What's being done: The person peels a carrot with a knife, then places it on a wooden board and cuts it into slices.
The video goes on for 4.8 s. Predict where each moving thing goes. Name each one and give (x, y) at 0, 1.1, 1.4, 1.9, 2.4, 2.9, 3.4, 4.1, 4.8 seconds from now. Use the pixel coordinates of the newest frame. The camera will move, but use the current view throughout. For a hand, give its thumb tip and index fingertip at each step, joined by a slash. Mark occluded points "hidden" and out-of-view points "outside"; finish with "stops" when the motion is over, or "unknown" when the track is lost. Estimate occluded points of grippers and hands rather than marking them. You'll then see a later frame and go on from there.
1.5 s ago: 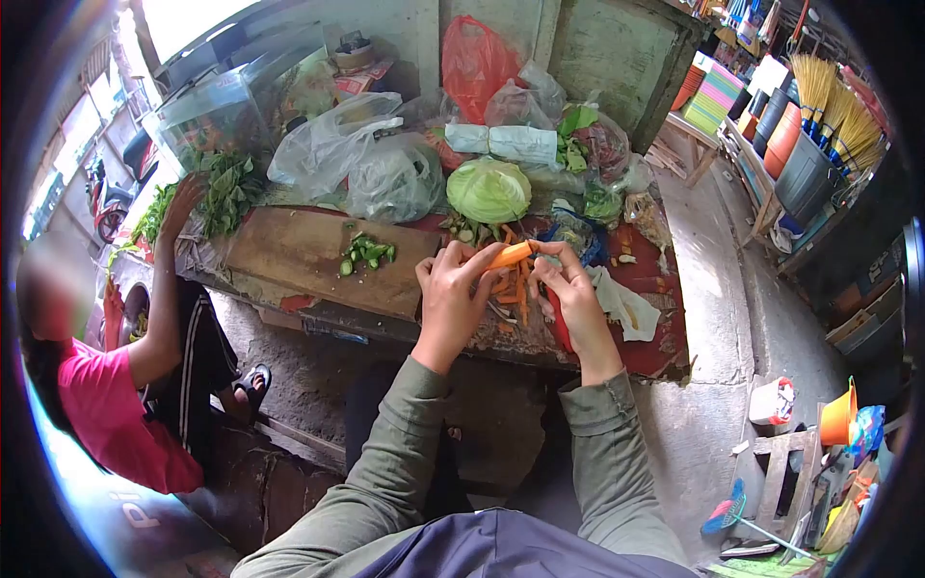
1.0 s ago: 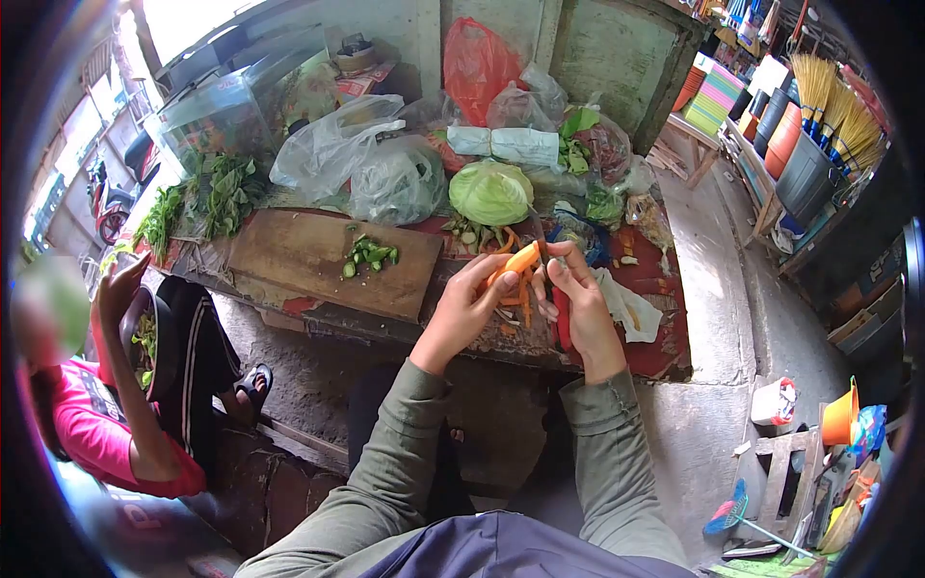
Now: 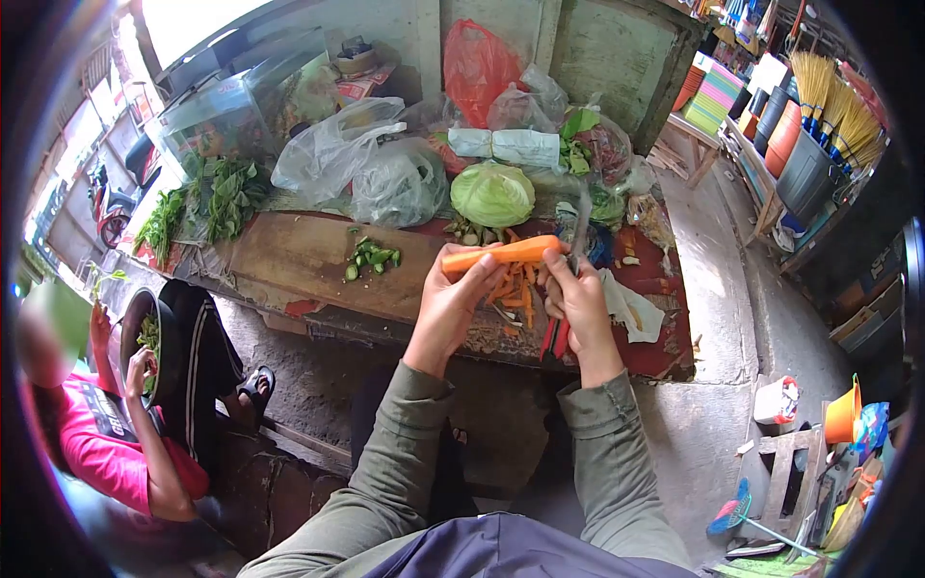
carrot: (500, 254) (499, 268) (503, 270) (506, 271) (506, 269) (510, 267) (487, 261) (497, 296) (303, 443)
red-handled utility knife: (569, 283) (517, 277) (519, 269) (521, 270) (520, 272) (546, 305) (655, 367) (709, 398) (636, 527)
carrot end piece: hidden hidden hidden hidden hidden hidden (666, 278) (699, 373) hidden
left hand: (475, 254)/(472, 246) (507, 270)/(502, 268) (512, 275)/(503, 269) (513, 278)/(508, 268) (501, 266)/(511, 265) (511, 272)/(507, 259) (493, 260)/(490, 259) (503, 297)/(493, 289) (287, 437)/(316, 433)
right hand: (549, 251)/(542, 242) (520, 279)/(515, 242) (524, 274)/(519, 253) (522, 274)/(517, 266) (523, 274)/(512, 258) (539, 266)/(520, 259) (663, 295)/(659, 274) (713, 384)/(720, 390) (652, 504)/(636, 498)

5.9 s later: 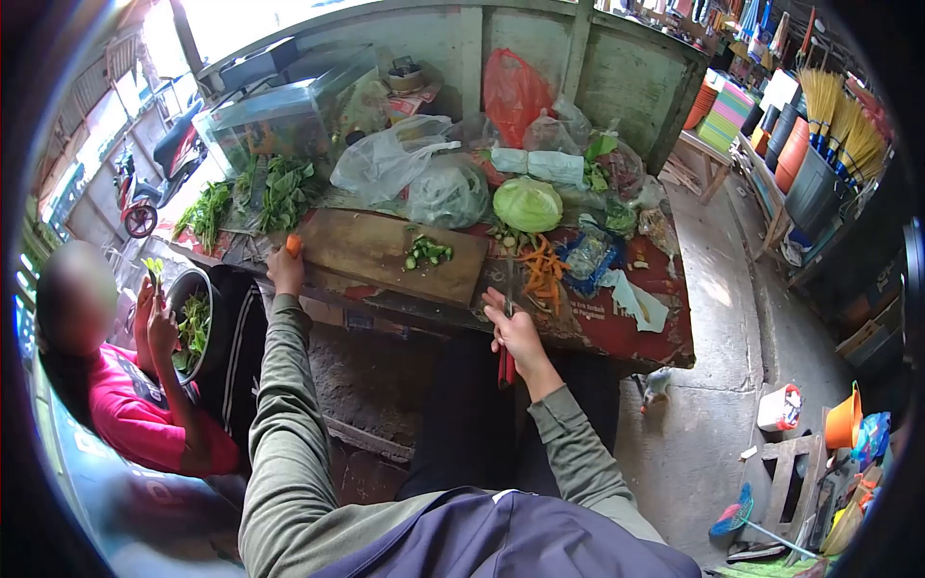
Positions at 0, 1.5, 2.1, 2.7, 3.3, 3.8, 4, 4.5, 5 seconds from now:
carrot: (293, 246) (411, 324) (484, 304) (492, 296) (511, 311) stops
red-handled utility knife: (507, 325) (645, 384) (647, 410) (651, 393) (560, 356) (560, 343) (559, 340) (551, 335) (561, 371)
wooden cutting board: (390, 254) (537, 311) (550, 306) stops
left hand: (302, 244)/(291, 247) (428, 320)/(415, 312) (507, 305)/(518, 298) (529, 298)/(516, 283) (539, 313)/(532, 310) stops
right hand: (485, 308)/(486, 290) (635, 350)/(640, 338) (653, 381)/(642, 371) (637, 383)/(630, 386) (556, 371)/(562, 336) (559, 377)/(563, 338) (556, 374)/(565, 334) (549, 363)/(554, 324) (561, 356)/(558, 332)

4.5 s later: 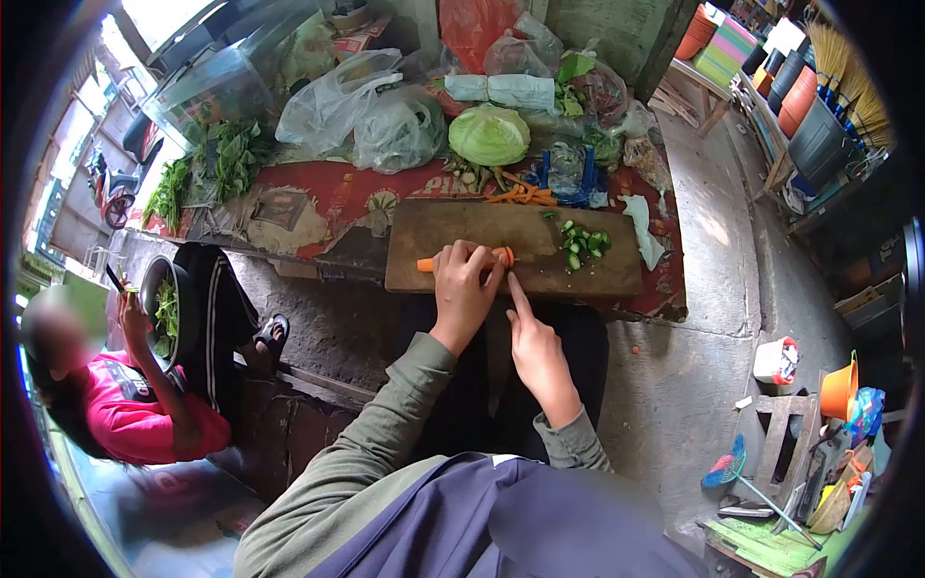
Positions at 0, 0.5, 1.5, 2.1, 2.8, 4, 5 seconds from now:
red-handled utility knife: (513, 286) (527, 327) (512, 290) (520, 318) (507, 290) stops

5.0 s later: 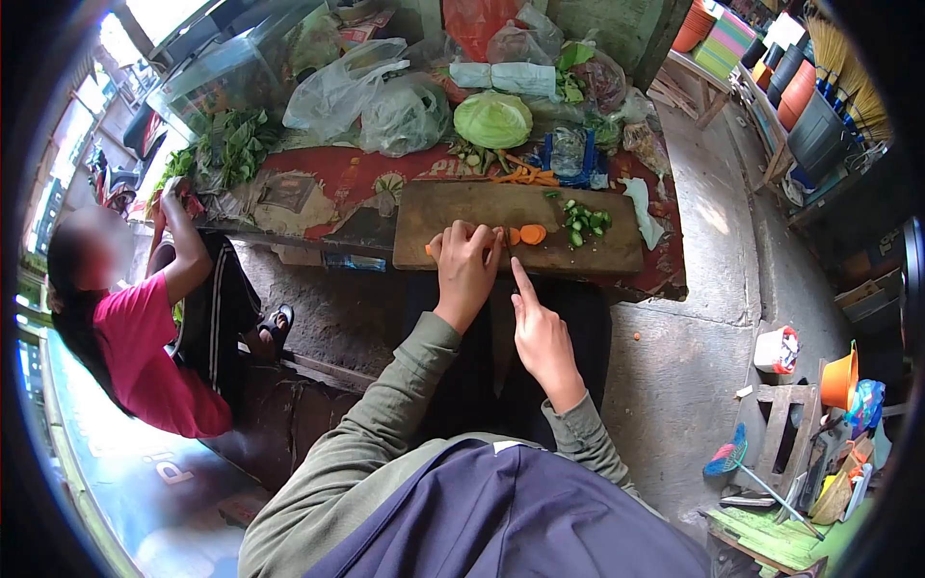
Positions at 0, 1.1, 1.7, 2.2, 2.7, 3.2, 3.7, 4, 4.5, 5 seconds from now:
red-handled utility knife: (515, 267) (513, 270) (521, 295) (512, 273) (516, 289) (519, 265) (509, 264) stops

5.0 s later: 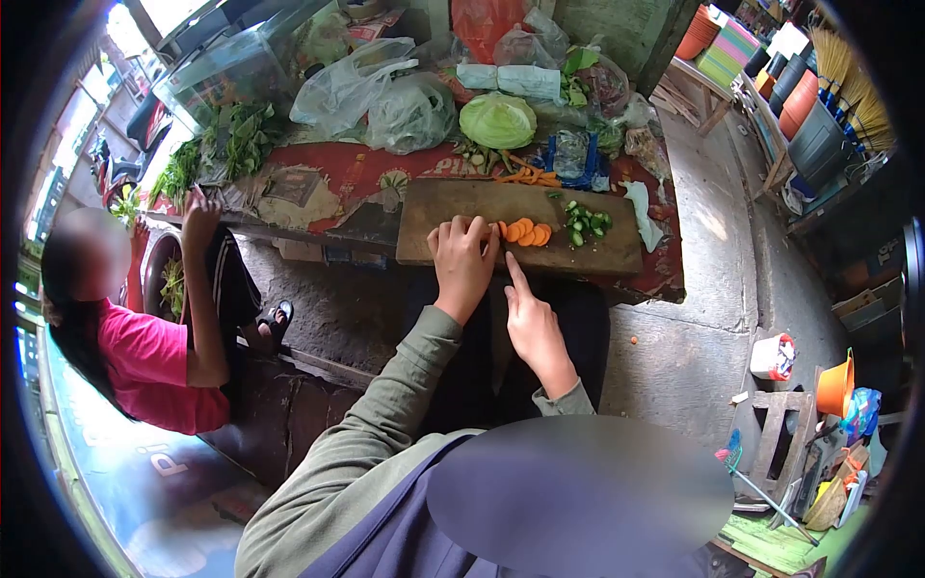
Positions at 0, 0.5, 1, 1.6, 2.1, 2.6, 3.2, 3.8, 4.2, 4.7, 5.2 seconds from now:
red-handled utility knife: (509, 264) (514, 266) (506, 263) (518, 301) (502, 267) (520, 299) (501, 269) (517, 301) (502, 271) (511, 288) (501, 271)

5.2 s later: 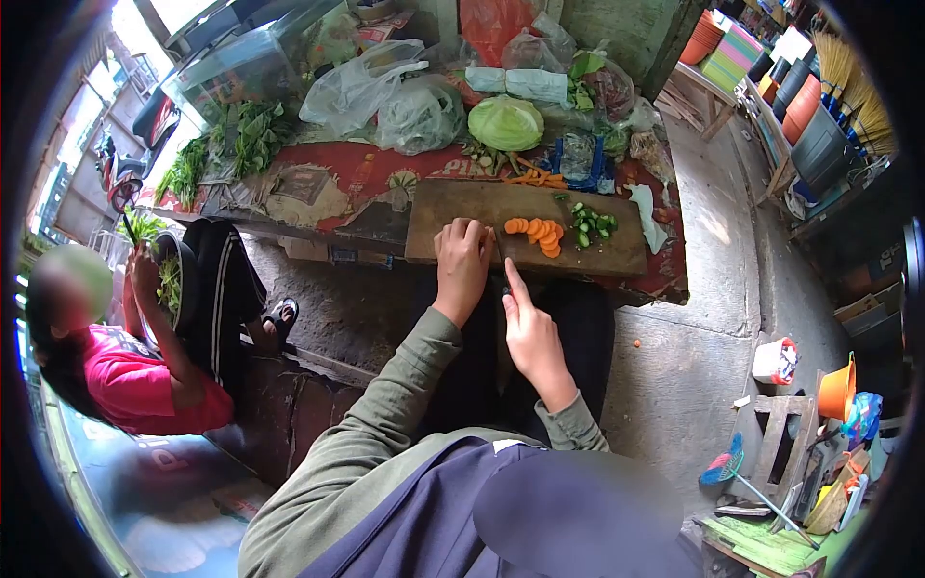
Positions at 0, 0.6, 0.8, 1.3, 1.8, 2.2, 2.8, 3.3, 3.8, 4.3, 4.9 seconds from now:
red-handled utility knife: (509, 270) (506, 269) (505, 268) (516, 287) (505, 271) (499, 270) (516, 301) (509, 268) (510, 267) (516, 279) (506, 270)

